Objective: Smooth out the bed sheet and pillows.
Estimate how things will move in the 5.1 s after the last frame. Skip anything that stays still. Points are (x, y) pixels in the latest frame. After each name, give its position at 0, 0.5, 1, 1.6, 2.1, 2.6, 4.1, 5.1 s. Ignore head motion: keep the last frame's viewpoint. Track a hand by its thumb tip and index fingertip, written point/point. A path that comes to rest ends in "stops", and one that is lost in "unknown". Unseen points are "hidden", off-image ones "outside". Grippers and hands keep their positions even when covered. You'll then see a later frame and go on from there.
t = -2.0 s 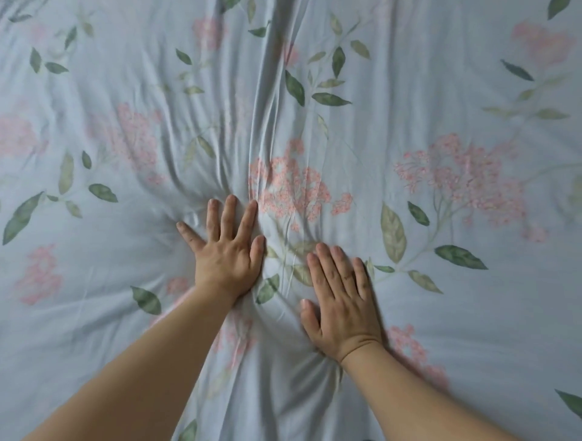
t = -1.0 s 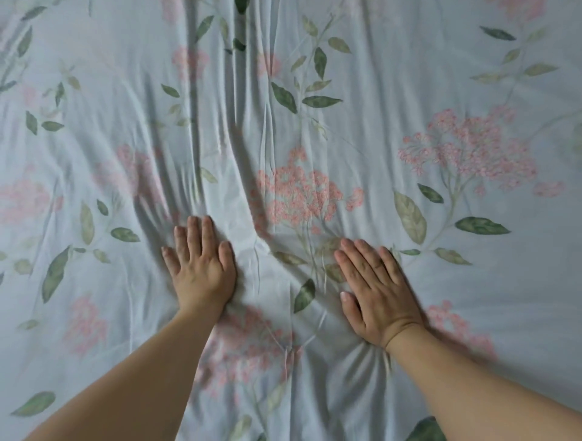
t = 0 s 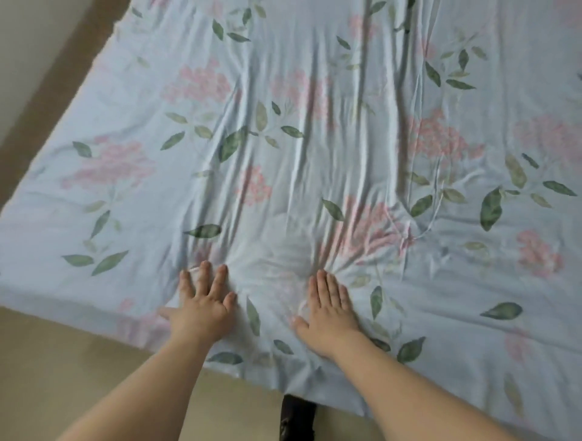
light blue floral bed sheet: (382, 145) (340, 159) (400, 92) (400, 92) (400, 92) (400, 92) (400, 92) outside
left hand: (231, 288)/(223, 266) (212, 304)/(219, 272) outside outside unknown
right hand: (295, 310)/(316, 274) (319, 289)/(338, 265) outside/(58, 302) outside unknown

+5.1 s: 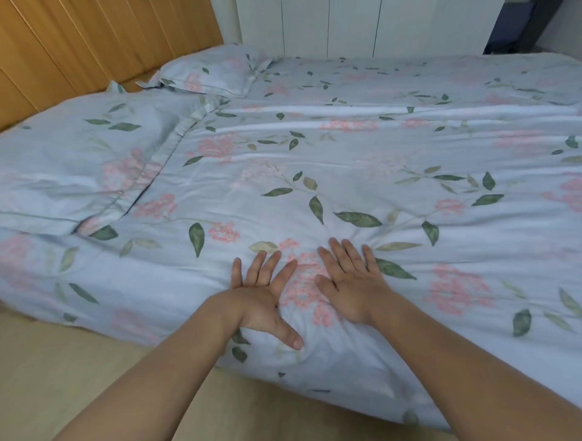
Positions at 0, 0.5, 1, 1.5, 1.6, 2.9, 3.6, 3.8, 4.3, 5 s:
light blue floral bed sheet: (382, 164) (368, 170) (380, 162) (400, 166) (406, 166) (269, 179) (265, 177) (268, 171) (255, 177) (312, 183)
left hand: (300, 347)/(294, 260) (272, 321)/(281, 280) (256, 317)/(266, 291) (234, 305)/(257, 291) (231, 309)/(255, 294) (70, 278)/(88, 271) (75, 293)/(75, 265) (72, 281)/(78, 275) (77, 307)/(84, 300) (133, 308)/(137, 295)
right hand: (318, 275)/(321, 244) (312, 331)/(323, 289) (330, 297)/(334, 296) (330, 303)/(340, 310) (334, 305)/(339, 311) (167, 294)/(161, 308) (155, 301)/(153, 314) (147, 295)/(140, 309) (146, 295)/(138, 311) (269, 309)/(278, 302)

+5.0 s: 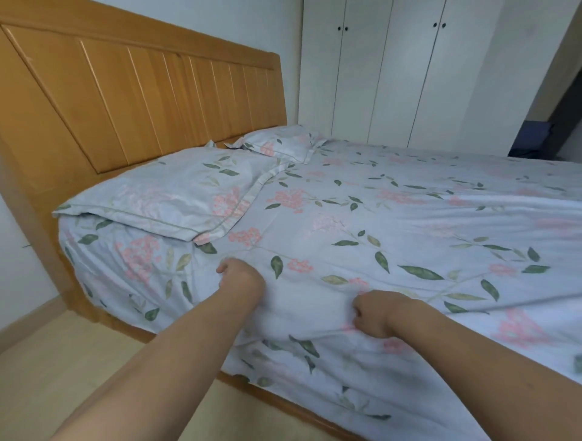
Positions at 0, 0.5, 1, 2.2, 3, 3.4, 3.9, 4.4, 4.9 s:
light blue floral bed sheet: (400, 223) (466, 223) (485, 229) (531, 247) outside outside outside outside outside
left hand: (239, 301)/(237, 293) (407, 352)/(402, 339) (420, 351)/(414, 350) outside outside outside outside outside outside
right hand: (358, 315)/(360, 315) (507, 386)/(499, 366) (553, 379)/(573, 395) outside outside outside outside outside outside

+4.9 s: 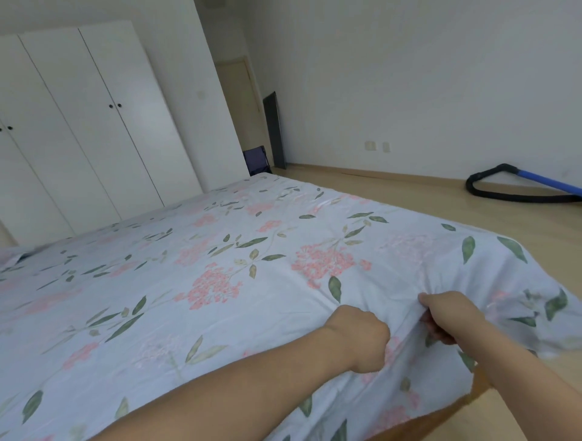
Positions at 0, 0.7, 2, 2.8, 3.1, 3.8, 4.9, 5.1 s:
light blue floral bed sheet: (155, 296) (166, 291) (244, 262) (271, 220) (277, 229) (135, 324) stops
left hand: (374, 339)/(367, 344) (391, 310)/(380, 317) (404, 283)/(390, 259) (343, 249)/(326, 240) (343, 251)/(324, 240) (433, 231)/(417, 246) (340, 19)/(331, 44) (312, 33)/(308, 50)
right hand: (424, 301)/(431, 318) (448, 278)/(454, 289) (420, 244)/(441, 230) (377, 236)/(380, 223) (377, 238)/(381, 222) (465, 191)/(463, 211) (364, 11)/(348, 29) (336, 29)/(321, 45)

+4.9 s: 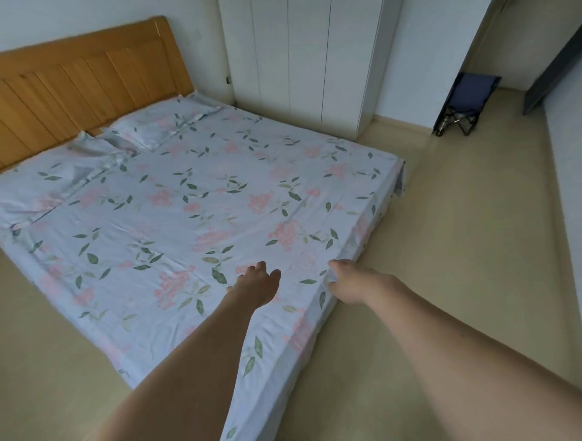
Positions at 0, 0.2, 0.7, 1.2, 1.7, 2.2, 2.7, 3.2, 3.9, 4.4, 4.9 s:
light blue floral bed sheet: (209, 214) (209, 214) (209, 214) (209, 214) (209, 214) (236, 228) (248, 228) (266, 229) (283, 207) (296, 191) (296, 164)
left hand: (272, 273)/(265, 274) (266, 245)/(262, 249) (262, 186)/(253, 194) (257, 150)/(249, 159) (257, 195)/(246, 196) (267, 208)/(256, 208) (289, 219)/(276, 220) (310, 228)/(295, 229) (344, 234)/(330, 236) (352, 207)/(339, 207) (331, 181)/(320, 179)
right hand: (329, 278)/(329, 259) (328, 242)/(324, 228) (311, 172)/(308, 167) (293, 135)/(287, 132) (270, 182)/(263, 179) (275, 200)/(269, 193) (296, 209)/(288, 203) (318, 219)/(310, 212) (360, 228)/(349, 226) (358, 192)/(351, 187) (351, 169)/(347, 171)

